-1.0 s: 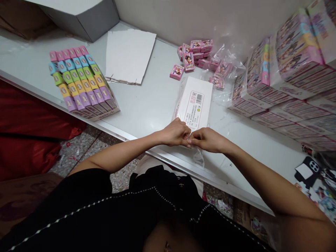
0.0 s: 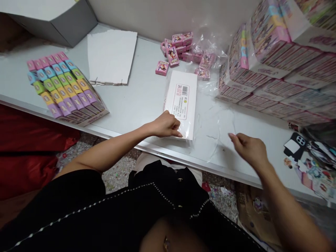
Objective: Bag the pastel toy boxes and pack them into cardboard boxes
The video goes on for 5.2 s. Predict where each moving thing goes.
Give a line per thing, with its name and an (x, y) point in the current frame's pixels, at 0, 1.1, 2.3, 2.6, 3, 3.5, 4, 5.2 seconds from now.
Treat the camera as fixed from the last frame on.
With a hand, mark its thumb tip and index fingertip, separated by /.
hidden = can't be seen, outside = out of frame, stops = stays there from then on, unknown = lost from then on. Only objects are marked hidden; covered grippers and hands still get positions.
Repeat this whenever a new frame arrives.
thin adhesive backing strip: (233, 125) (229, 119) stops
left hand: (182, 137)/(172, 132) (183, 137)/(172, 131) (182, 136)/(171, 131) (183, 134)/(171, 131) (182, 134)/(171, 131) (177, 135)/(170, 130) (145, 128)/(147, 129) (157, 128)/(153, 128)
right hand: (225, 136)/(230, 144) (189, 150)/(200, 141) (201, 137)/(197, 139) (192, 132)/(190, 140) (192, 133)/(190, 137) (182, 114)/(182, 110) stops

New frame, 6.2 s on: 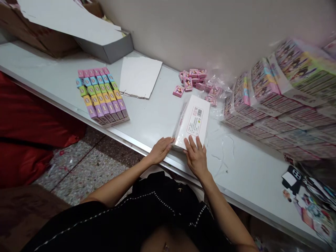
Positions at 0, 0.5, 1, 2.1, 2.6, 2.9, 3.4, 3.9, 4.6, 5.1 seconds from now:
bagged white tray of pastel toy boxes: (193, 124) (209, 129) (218, 137) outside outside stops
clear plastic bag: (218, 81) (218, 81) (218, 81) (218, 81) (218, 81) (219, 82) (195, 97) (168, 114) (195, 152) (197, 153)
spare clear plastic bag: hidden hidden (206, 103) (206, 103) (206, 103) (206, 103) (206, 103) (206, 103) (200, 95) (186, 77)
left hand: (172, 146)/(175, 140) (211, 164)/(223, 151) (210, 138)/(208, 134) outside (222, 124)/(222, 124) (182, 124)/(183, 125) (180, 121)/(181, 122) (136, 125)/(136, 123) (184, 79)/(185, 82) unknown
right hand: (186, 150)/(185, 138) (220, 162)/(212, 153) (226, 164)/(222, 159) outside (237, 109)/(233, 110) (211, 93)/(216, 85) unknown

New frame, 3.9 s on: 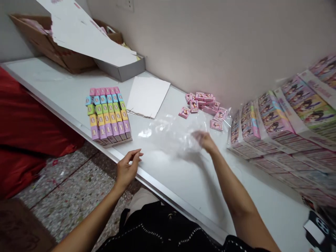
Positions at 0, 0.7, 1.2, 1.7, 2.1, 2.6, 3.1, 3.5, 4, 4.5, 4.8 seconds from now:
tray of pastel toy boxes with purple end row: (108, 115) (108, 115) (108, 115) (108, 115) (113, 133) (172, 166) (184, 175) (186, 178) stops
clear plastic bag: (173, 135) (200, 179) (201, 181) (150, 167) (134, 194) (163, 221) (226, 204) (247, 153) (215, 130) (214, 119) (212, 121)
spare clear plastic bag: (211, 125) (207, 118) (194, 100) (183, 82) stops
left hand: (140, 151)/(140, 148) (193, 103)/(194, 106) unknown
right hand: (195, 131)/(197, 135) (229, 174)/(228, 178) (226, 167)/(225, 166) (144, 135)/(139, 125) (140, 162)/(134, 144) (182, 217)/(179, 195) (262, 194)/(255, 181) (300, 124)/(289, 112) (248, 110)/(245, 106) (269, 98)/(268, 100) (230, 107)/(228, 110)

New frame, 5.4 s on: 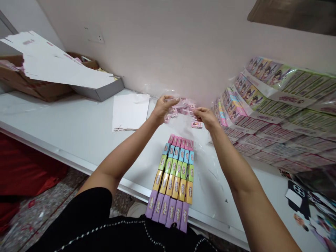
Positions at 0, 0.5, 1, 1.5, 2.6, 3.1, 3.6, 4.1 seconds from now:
tray of pastel toy boxes with purple end row: (173, 180) (173, 180) (173, 180) (173, 180) (175, 173) stops
clear plastic bag: (183, 120) (189, 114) (192, 108) (192, 100) (182, 125) stops
left hand: (179, 98)/(172, 100) (189, 88)/(186, 82) (186, 84)/(188, 83) (183, 81)/(183, 79) (176, 133)/(171, 135) (171, 136)/(168, 139) (173, 132)/(171, 140) (169, 135)/(171, 131)
right hand: (190, 112)/(192, 113) (192, 95)/(192, 92) (195, 86)/(201, 79) (209, 75)/(208, 79) (190, 144)/(189, 143) (193, 141)/(191, 143) (195, 138)/(193, 141) (189, 141)/(188, 140)

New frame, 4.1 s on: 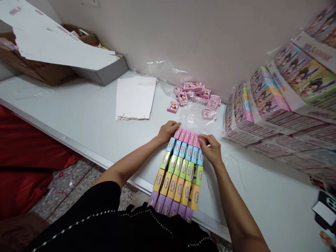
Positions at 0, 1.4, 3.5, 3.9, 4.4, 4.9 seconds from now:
left hand: (176, 128)/(179, 123) (170, 139)/(174, 136) (181, 125)/(179, 133) (182, 130)/(177, 130) (176, 133)/(173, 143) (173, 131)/(175, 131)
right hand: (200, 138)/(198, 136) (205, 155)/(201, 147) (204, 142)/(199, 139) (206, 135)/(205, 139) (200, 153)/(198, 156) (200, 151)/(198, 145)

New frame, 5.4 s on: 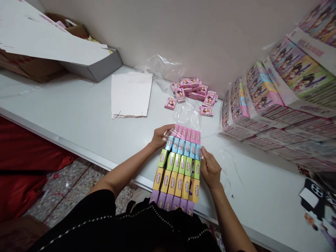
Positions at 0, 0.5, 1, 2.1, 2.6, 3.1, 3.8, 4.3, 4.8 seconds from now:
tray of pastel toy boxes with purple end row: (178, 168) (177, 169) (178, 167) (177, 170) (176, 170) (176, 171) (176, 173) (177, 173) (181, 155)
clear plastic bag: (187, 122) (185, 128) (185, 131) (182, 135) (180, 142) (179, 149) (179, 154) (178, 163) (181, 157)
left hand: (172, 129)/(175, 126) (166, 145)/(170, 136) (164, 151)/(167, 140) (160, 147)/(168, 138) unknown
right hand: (200, 158)/(202, 148) (197, 174)/(200, 161) (195, 176)/(197, 163) (200, 161)/(186, 151) unknown

